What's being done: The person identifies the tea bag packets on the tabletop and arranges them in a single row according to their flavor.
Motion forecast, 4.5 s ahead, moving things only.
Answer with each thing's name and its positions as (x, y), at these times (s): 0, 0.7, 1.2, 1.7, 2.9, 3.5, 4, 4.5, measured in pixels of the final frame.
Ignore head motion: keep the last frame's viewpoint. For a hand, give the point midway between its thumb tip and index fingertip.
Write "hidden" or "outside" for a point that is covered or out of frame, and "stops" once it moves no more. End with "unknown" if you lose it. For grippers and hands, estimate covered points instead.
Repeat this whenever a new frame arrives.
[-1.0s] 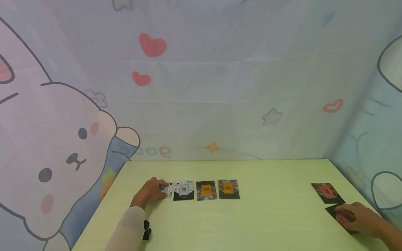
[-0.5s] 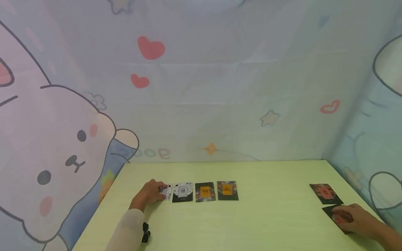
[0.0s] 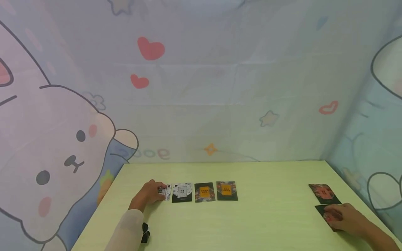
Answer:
red and black tea bag packet: (331, 218) (311, 211) (293, 205) (276, 199) (251, 192) stops
right hand: (317, 209) (297, 204) (281, 199) (265, 193) (242, 186) (239, 185) (239, 183) (257, 180)

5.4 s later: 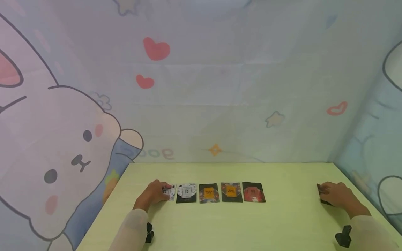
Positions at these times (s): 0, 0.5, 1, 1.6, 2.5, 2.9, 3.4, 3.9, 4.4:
orange-red and black tea bag packet: (331, 195) (331, 195) (331, 196) (323, 196) (311, 197) (302, 196) (292, 195) (282, 194) (276, 192)

